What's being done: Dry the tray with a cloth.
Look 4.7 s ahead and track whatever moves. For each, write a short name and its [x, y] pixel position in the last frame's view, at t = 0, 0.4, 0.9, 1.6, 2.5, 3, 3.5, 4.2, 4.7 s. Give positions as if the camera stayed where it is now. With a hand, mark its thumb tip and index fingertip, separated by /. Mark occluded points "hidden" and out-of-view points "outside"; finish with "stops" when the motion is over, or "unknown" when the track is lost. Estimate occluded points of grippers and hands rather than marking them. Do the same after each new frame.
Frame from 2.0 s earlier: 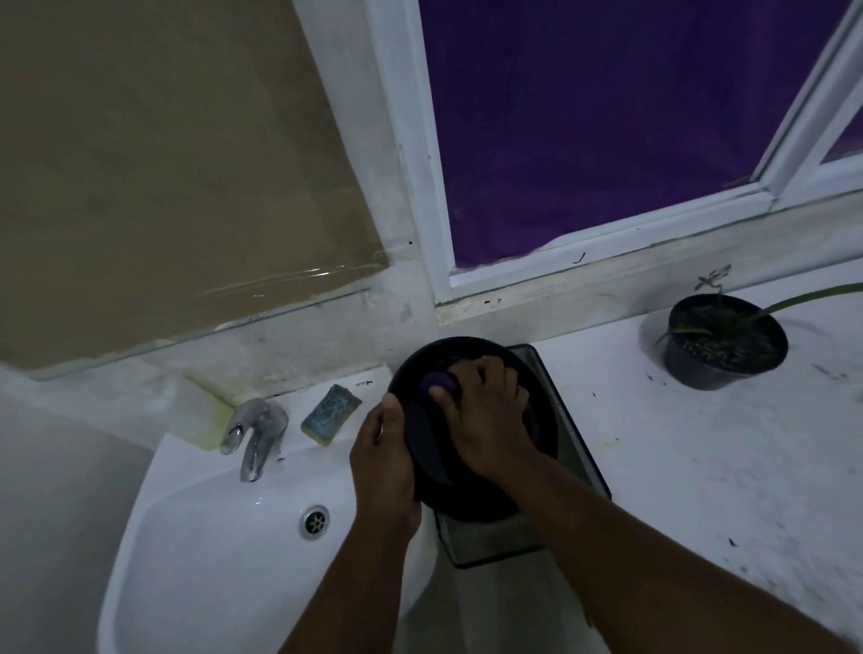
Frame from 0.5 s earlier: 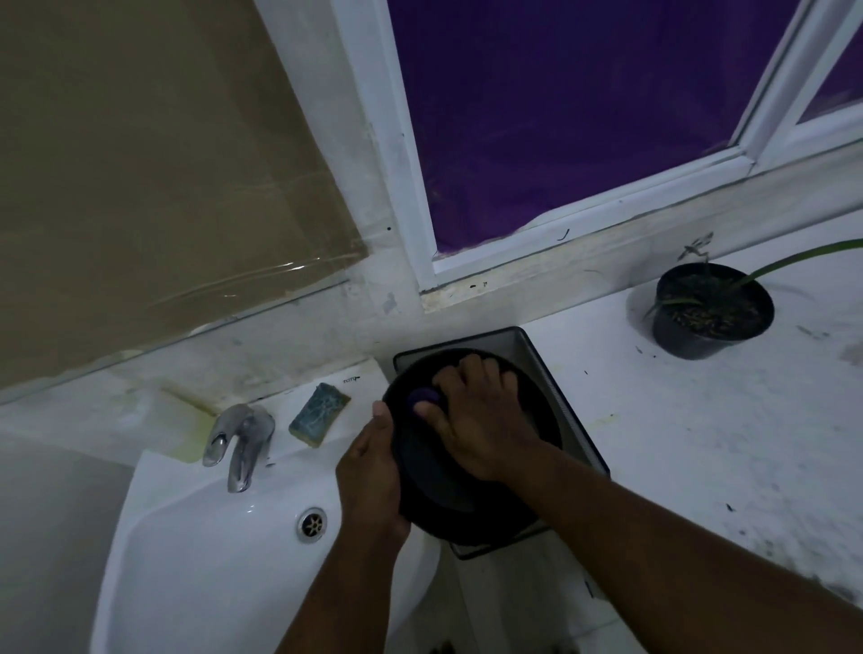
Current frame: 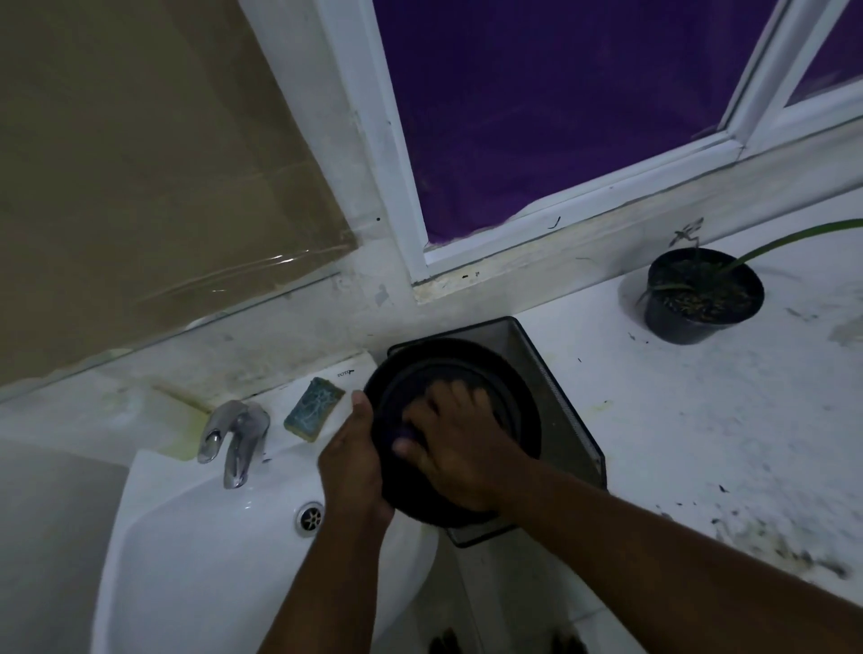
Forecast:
round black tray: [452, 432] [458, 436] [437, 423] [445, 402] [449, 361] [447, 375] [435, 408] [441, 414] [441, 411]
dark grey and purple cloth: [418, 437] [413, 426] [406, 432] [431, 341] [379, 329] [360, 328] [426, 358] [461, 377] [468, 377]
left hand: [362, 390]/[378, 399] [368, 393]/[382, 401] [348, 384]/[366, 397] [360, 348]/[390, 389] [408, 314]/[393, 302] [380, 312]/[370, 314] [447, 367]/[429, 339] [476, 374]/[465, 361] [474, 364]/[464, 363]
right hand: [399, 438]/[414, 417] [397, 431]/[414, 411] [388, 433]/[395, 416] [457, 285]/[471, 356] [447, 275]/[428, 299] [451, 267]/[470, 325] [490, 316]/[471, 367] [508, 332]/[476, 384] [508, 330]/[481, 379]

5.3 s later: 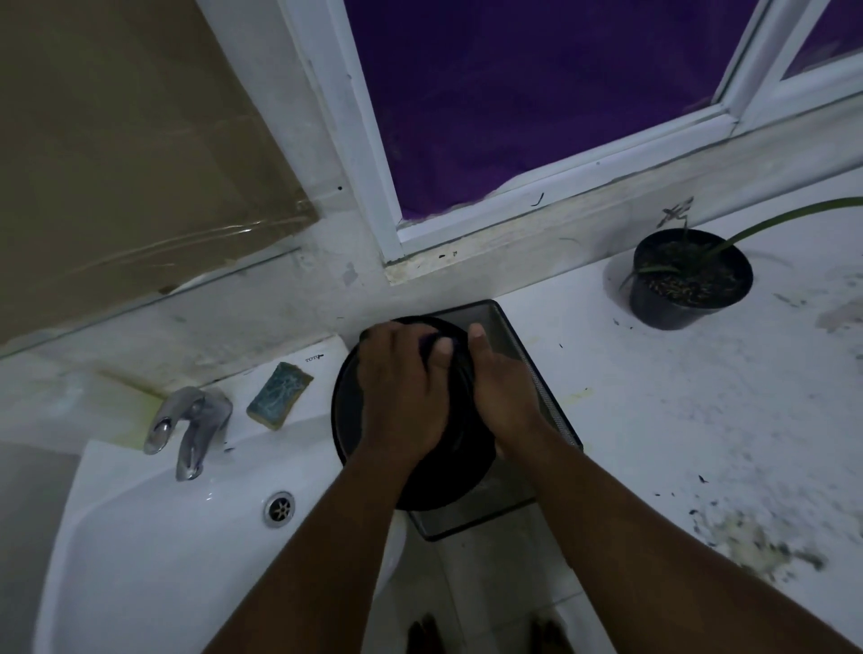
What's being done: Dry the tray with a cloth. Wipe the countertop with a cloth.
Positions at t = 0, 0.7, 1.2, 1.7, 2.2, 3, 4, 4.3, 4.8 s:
round black tray: [415, 411] [434, 363] [451, 393] [463, 407] [453, 406] [482, 420] stops
dark grey and purple cloth: [434, 356] [412, 409] [407, 396] [423, 416] [430, 407] [463, 380] [721, 389] outside outside
left hand: [440, 340]/[429, 341] [397, 381]/[395, 379] [374, 331]/[384, 345] [399, 362]/[405, 380] [402, 365]/[405, 376] [430, 291]/[442, 329] [686, 344]/[654, 320] [829, 312]/[838, 330] outside
right hand: [476, 326]/[458, 385] [515, 297]/[478, 333] [520, 313]/[499, 369] [524, 332]/[511, 371] [476, 357]/[496, 354] [455, 363]/[459, 358] [783, 296]/[771, 257] outside outside

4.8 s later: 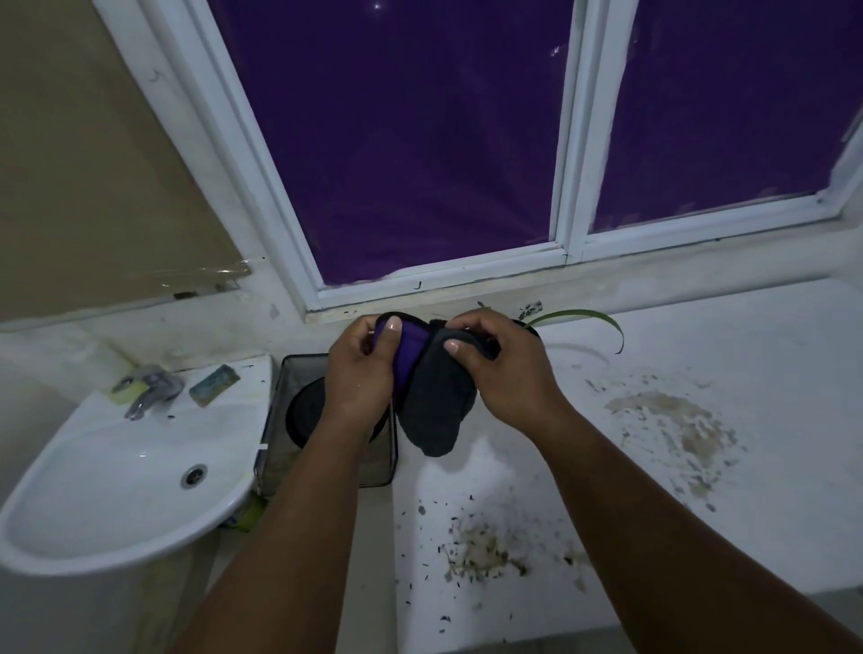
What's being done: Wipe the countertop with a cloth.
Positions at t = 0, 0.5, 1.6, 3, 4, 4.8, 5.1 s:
dark grey and purple cloth: [433, 383] [450, 378] [458, 425] [464, 524] [505, 599] [494, 601] [491, 598]
left hand: [392, 314]/[402, 330] [436, 330]/[441, 347] [405, 350]/[369, 370] [381, 468]/[345, 494] [424, 552]/[424, 594] [426, 574]/[387, 583] [431, 580]/[389, 592]
right hand: [452, 342]/[448, 329] [446, 269]/[444, 264] [509, 340]/[518, 305] [556, 435]/[562, 442] [570, 537]/[577, 541] [534, 565]/[579, 548] [532, 555]/[586, 562]

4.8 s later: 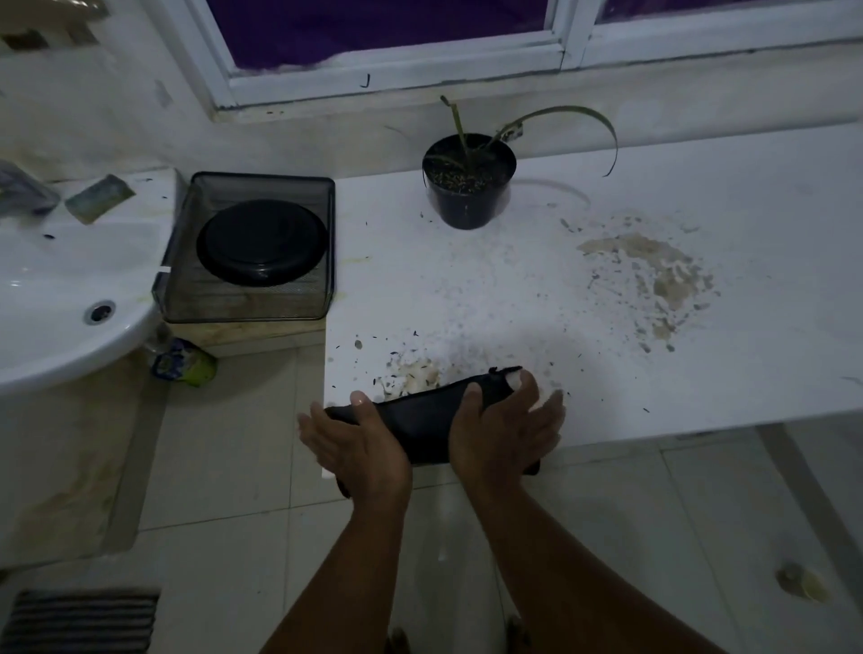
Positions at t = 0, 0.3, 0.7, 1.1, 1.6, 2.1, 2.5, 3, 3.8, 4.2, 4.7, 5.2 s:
dark grey and purple cloth: [426, 423] [425, 423] [422, 423] [423, 410] [423, 411] [419, 409] [418, 406] [419, 404] [422, 373] [425, 362] [432, 356] [429, 348]
left hand: [350, 394]/[308, 406] [358, 404]/[314, 417] [348, 389]/[306, 409] [369, 362]/[325, 354] [363, 378]/[312, 395] [359, 369]/[309, 380] [375, 357]/[323, 355] [386, 354]/[341, 339] [411, 343]/[384, 312] [419, 341]/[403, 309] [396, 314]/[405, 296] [387, 284]/[418, 282]
right hand: [474, 391]/[525, 377] [474, 385]/[531, 394] [484, 369]/[541, 388] [471, 355]/[531, 351] [478, 359]/[534, 377] [465, 354]/[529, 367] [450, 352]/[511, 348] [443, 353]/[502, 339] [426, 340]/[477, 318] [418, 335]/[457, 308] [427, 326]/[463, 301] [408, 323]/[461, 321]

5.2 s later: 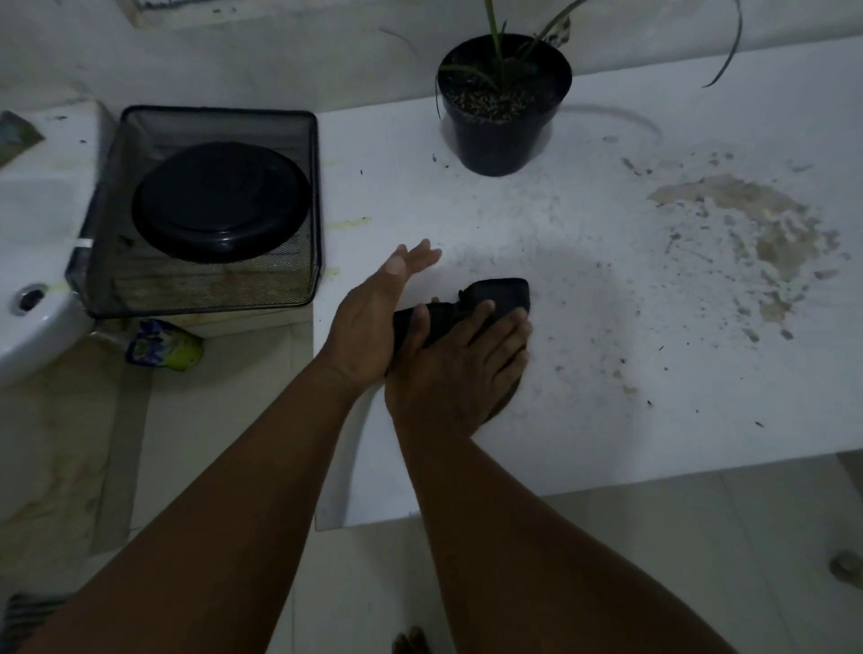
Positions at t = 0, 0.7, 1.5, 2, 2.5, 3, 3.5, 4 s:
dark grey and purple cloth: [456, 344] [422, 354] [412, 372] [417, 374] [442, 383] [441, 378] [460, 377] [477, 394]
left hand: [396, 258]/[440, 253] [378, 299]/[416, 304] [389, 371]/[382, 342] [389, 378]/[386, 357] [419, 386]/[411, 402] [410, 382]/[409, 360] [436, 397]/[424, 377] [429, 353]/[431, 354]
right hand: [426, 311]/[498, 305] [390, 356]/[410, 301] [416, 359]/[433, 329] [416, 366]/[440, 330] [440, 379]/[441, 336] [435, 384]/[474, 340] [456, 388]/[476, 336] [471, 395]/[487, 336]

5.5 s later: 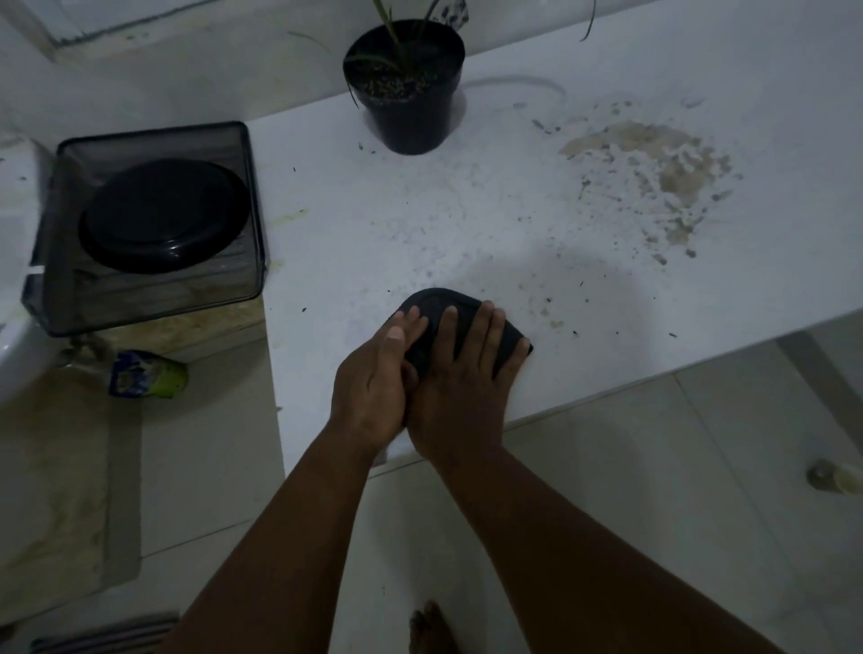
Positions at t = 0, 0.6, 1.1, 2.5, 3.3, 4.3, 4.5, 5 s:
dark grey and purple cloth: [452, 340] [496, 342] [538, 318] [480, 309] [353, 358] [299, 369] [278, 369] [236, 363]
left hand: [390, 328]/[423, 318] [446, 288]/[455, 318] [484, 311]/[491, 325] [402, 310]/[451, 302] [237, 350]/[276, 327] [234, 345]/[276, 340] [213, 349]/[280, 342] [195, 348]/[244, 323]
right hand: [408, 356]/[459, 312] [473, 354]/[487, 302] [534, 338]/[516, 290] [459, 303]/[475, 266] [308, 370]/[343, 319] [251, 356]/[303, 343] [235, 355]/[289, 347] [190, 344]/[239, 344]

